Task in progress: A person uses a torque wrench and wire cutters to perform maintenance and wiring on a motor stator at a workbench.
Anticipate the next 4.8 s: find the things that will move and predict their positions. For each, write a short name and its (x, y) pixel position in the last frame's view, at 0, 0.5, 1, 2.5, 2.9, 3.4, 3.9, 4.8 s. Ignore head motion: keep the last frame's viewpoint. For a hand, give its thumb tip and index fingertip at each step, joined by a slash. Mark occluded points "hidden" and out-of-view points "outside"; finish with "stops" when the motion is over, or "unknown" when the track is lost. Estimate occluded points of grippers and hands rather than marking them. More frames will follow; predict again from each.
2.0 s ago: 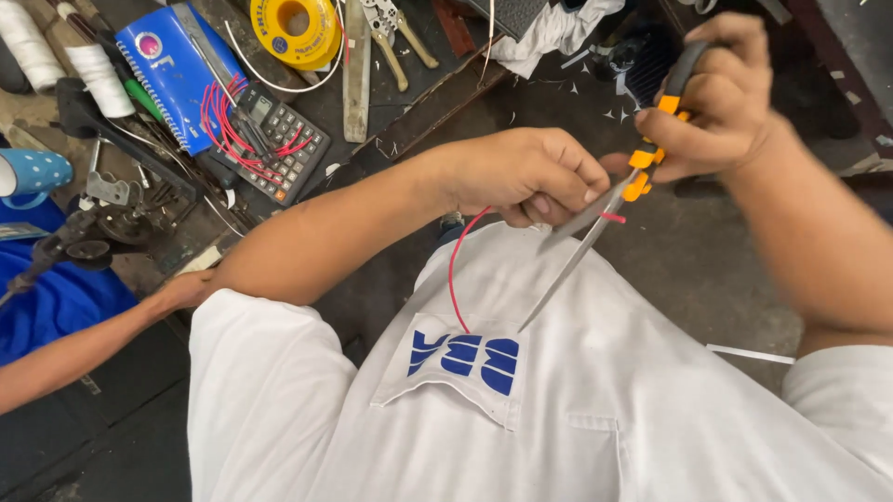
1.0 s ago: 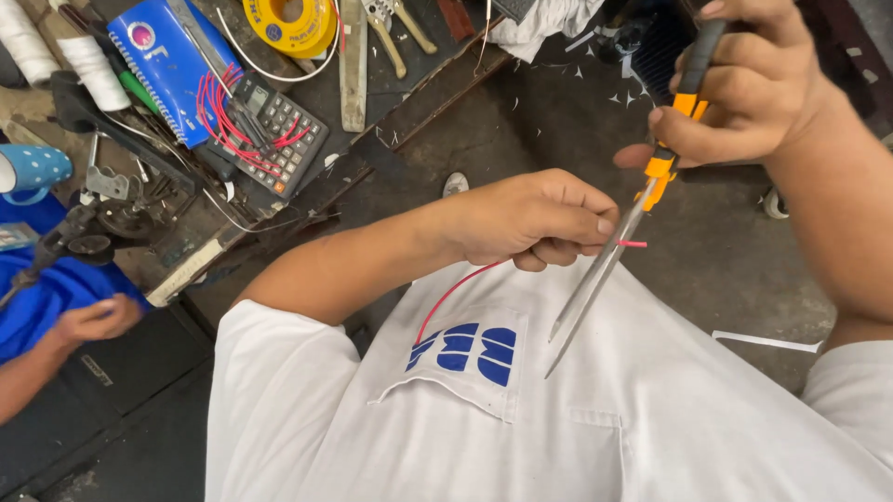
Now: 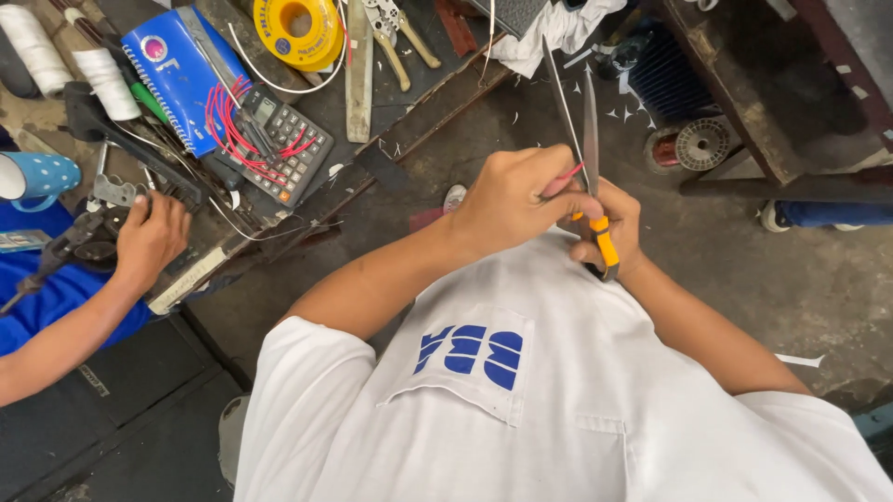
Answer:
orange and black scissors: (593, 206) (634, 158) (598, 151) (609, 140) (614, 167) (600, 190) (599, 201) (611, 219)
short red wire: (561, 181) (428, 200) (495, 119) hidden (357, 60) stops
yellow solder spool: (297, 25) (297, 25) (297, 25) (297, 25) (297, 25) (297, 25) (297, 25) outside
left hand: (600, 203)/(551, 193) (564, 166)/(536, 164) (477, 132)/(501, 124) (395, 38)/(399, 5) (235, 106)/(233, 91) (254, 83)/(246, 76) (216, 41)/(221, 51) outside
right hand: (571, 257)/(569, 204) (589, 200)/(610, 155) (569, 193)/(591, 138) (550, 151)/(577, 138) (568, 189)/(592, 168) (557, 208)/(578, 180) (559, 216)/(581, 193) (565, 232)/(596, 202)

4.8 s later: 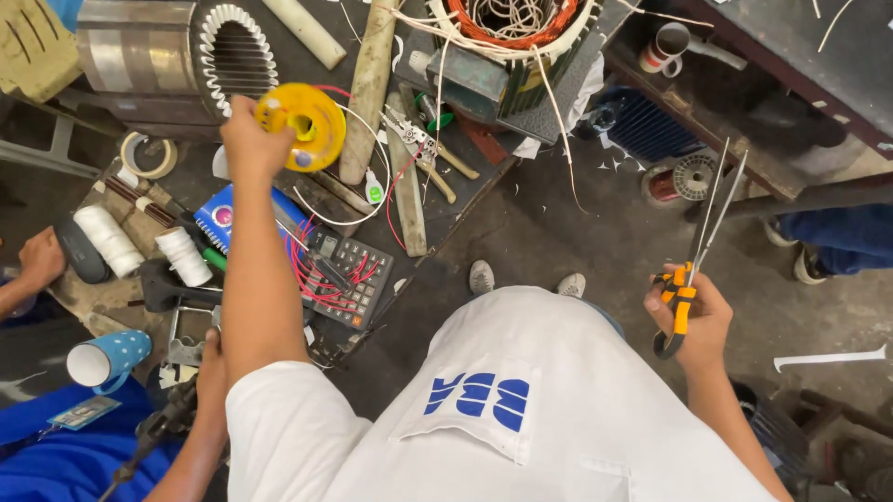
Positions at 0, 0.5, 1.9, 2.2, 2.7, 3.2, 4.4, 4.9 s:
orange and black scissors: (688, 279) (682, 285) (633, 276) (662, 262) (643, 263) (612, 262) (553, 429) outside
short red wire: hidden hidden (255, 207) (295, 262) (401, 332) hidden outside outside
left hand: (285, 132)/(259, 112) (275, 127)/(256, 132) (158, 213)/(156, 190) (264, 277)/(263, 236) (351, 271)/(356, 257) unknown
right hand: (645, 299)/(666, 266) (643, 302)/(665, 271) (608, 299)/(621, 262) (630, 282)/(639, 255) (612, 288)/(621, 260) (612, 363)/(614, 331) (575, 462)/(541, 429) outside

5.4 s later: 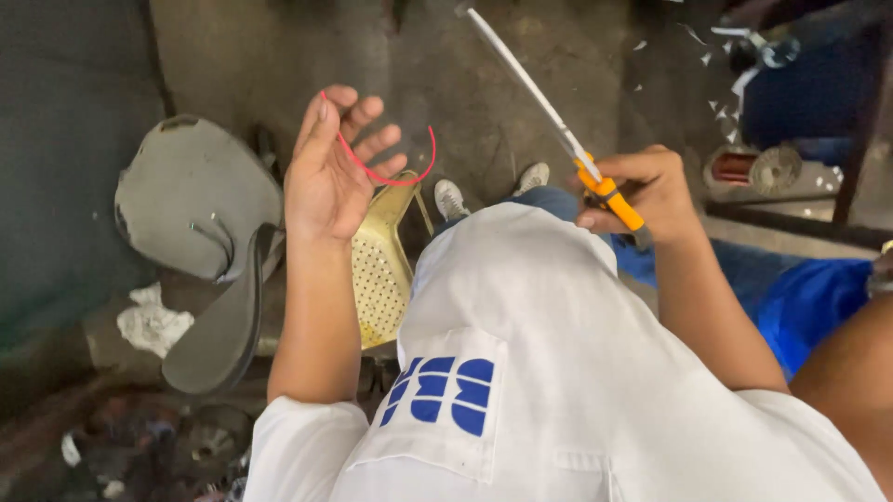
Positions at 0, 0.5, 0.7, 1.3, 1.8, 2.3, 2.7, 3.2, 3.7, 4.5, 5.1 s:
orange and black scissors: (589, 170) (751, 195) (809, 221) outside outside outside outside outside outside stops
short red wire: (380, 179) (537, 132) (638, 99) outside outside outside outside outside outside outside outside
left hand: (329, 112)/(351, 105) (525, 53)/(539, 54) (647, 54)/(656, 65) outside outside outside outside outside outside outside outside
right hand: (575, 229)/(577, 184) (716, 233)/(730, 202) (772, 250)/(786, 221) (879, 193)/outside outside outside outside outside outside outside outside

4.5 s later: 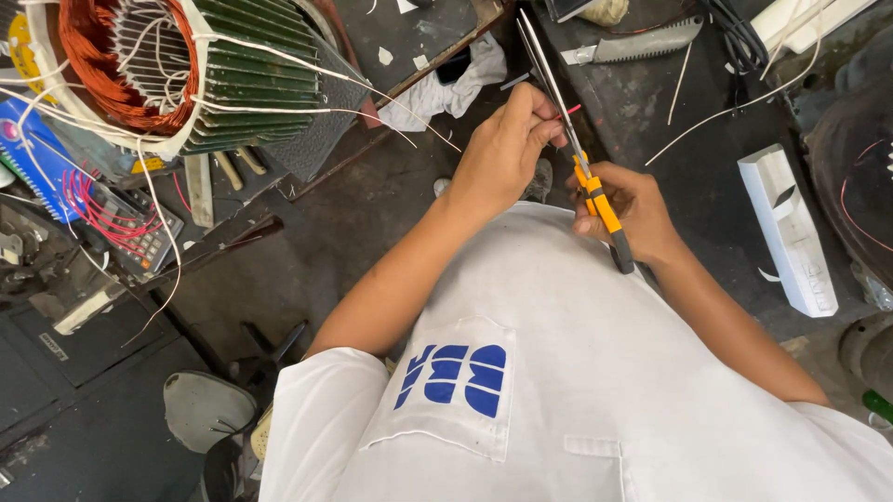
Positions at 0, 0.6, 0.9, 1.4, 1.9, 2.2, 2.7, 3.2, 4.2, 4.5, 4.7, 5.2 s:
orange and black scissors: (586, 174) (585, 169) (578, 158) (570, 163) (573, 163) (570, 160) (573, 166) (583, 168) (649, 128) (620, 147) (614, 155) (629, 155)
short red wire: (567, 113) (572, 103) (569, 103) (554, 102) (557, 97) (556, 98) (557, 103) (579, 129) (483, 278) (474, 316) (457, 303) (408, 297)
left hand: (554, 123)/(543, 123) (549, 117)/(550, 119) (552, 114)/(550, 112) (537, 114)/(535, 113) (530, 111)/(533, 112) (532, 112)/(534, 111) (535, 116)/(533, 115) (552, 135)/(554, 144) (571, 209)/(552, 221) (554, 207)/(573, 201) (562, 214)/(544, 235) (547, 225)/(510, 234)
right hand: (572, 227)/(571, 190) (569, 214)/(567, 182) (561, 210)/(565, 175) (555, 208)/(556, 175) (560, 209)/(551, 177) (555, 209)/(551, 175) (554, 210)/(555, 181) (557, 207)/(578, 136) (629, 106)/(683, 50) (612, 154)/(622, 96) (596, 157)/(611, 93) (607, 144)/(636, 83)

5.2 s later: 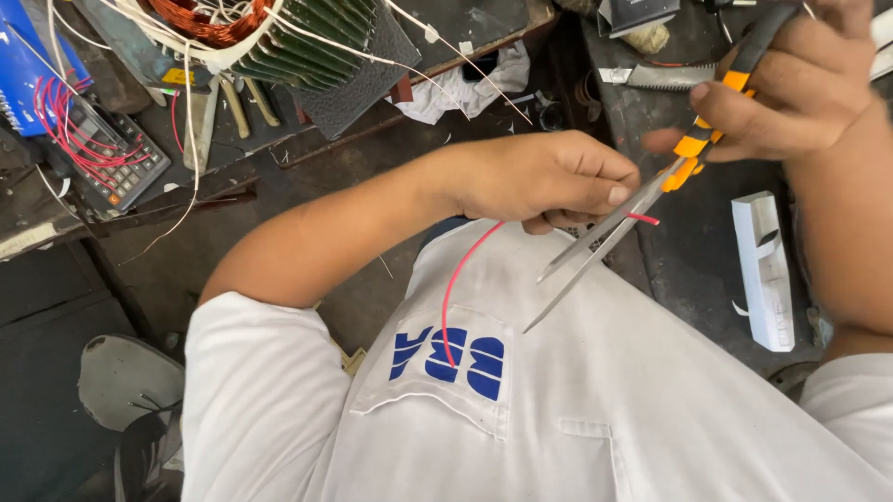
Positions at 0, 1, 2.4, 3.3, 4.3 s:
orange and black scissors: (681, 160) (618, 193) (619, 141) (656, 195) (659, 184)
short red wire: (467, 254) (485, 267) (521, 137) (547, 202) (500, 213)
left hand: (628, 199)/(584, 206) (606, 179)/(604, 196) (558, 127)/(490, 160) (637, 101)/(651, 125) (617, 117)/(613, 140)
right hand: (662, 147)/(701, 95) (588, 190)/(605, 157) (582, 188)/(586, 147) (626, 230)/(648, 186) (631, 192)/(662, 161)

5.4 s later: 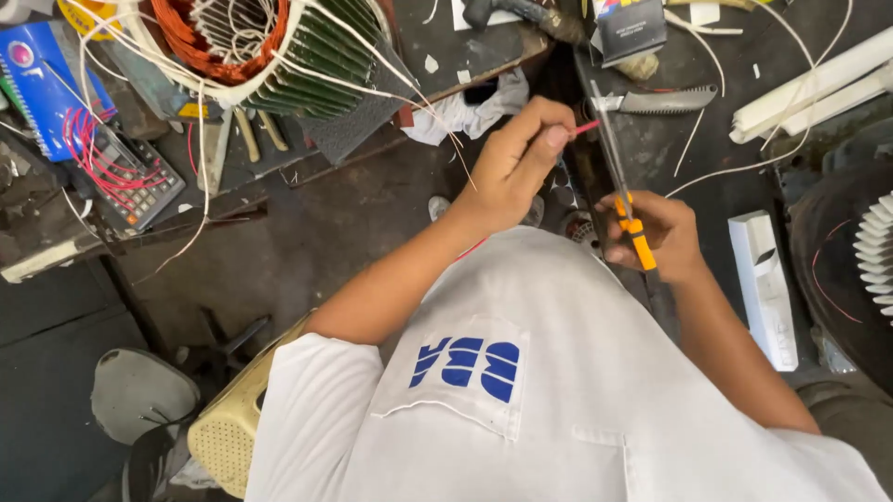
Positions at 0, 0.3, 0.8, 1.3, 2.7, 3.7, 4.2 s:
orange and black scissors: (627, 212) (607, 195) (604, 192) (584, 200) (649, 157) (565, 213) (598, 219)
short red wire: (477, 244) (513, 240) (482, 259) (494, 245) (195, 242) (239, 101) (239, 101)
left hand: (559, 130)/(578, 132) (560, 130)/(575, 145) (580, 147)/(592, 153) (579, 152)/(534, 167) (88, 155)/(114, 137) (95, 127)/(86, 122) (85, 104)/(68, 103)
right hand: (601, 258)/(607, 205) (582, 229)/(598, 181) (569, 211)/(593, 172) (556, 237)/(562, 194) (625, 148)/(643, 161) (549, 201)/(562, 205) (577, 214)/(594, 201)

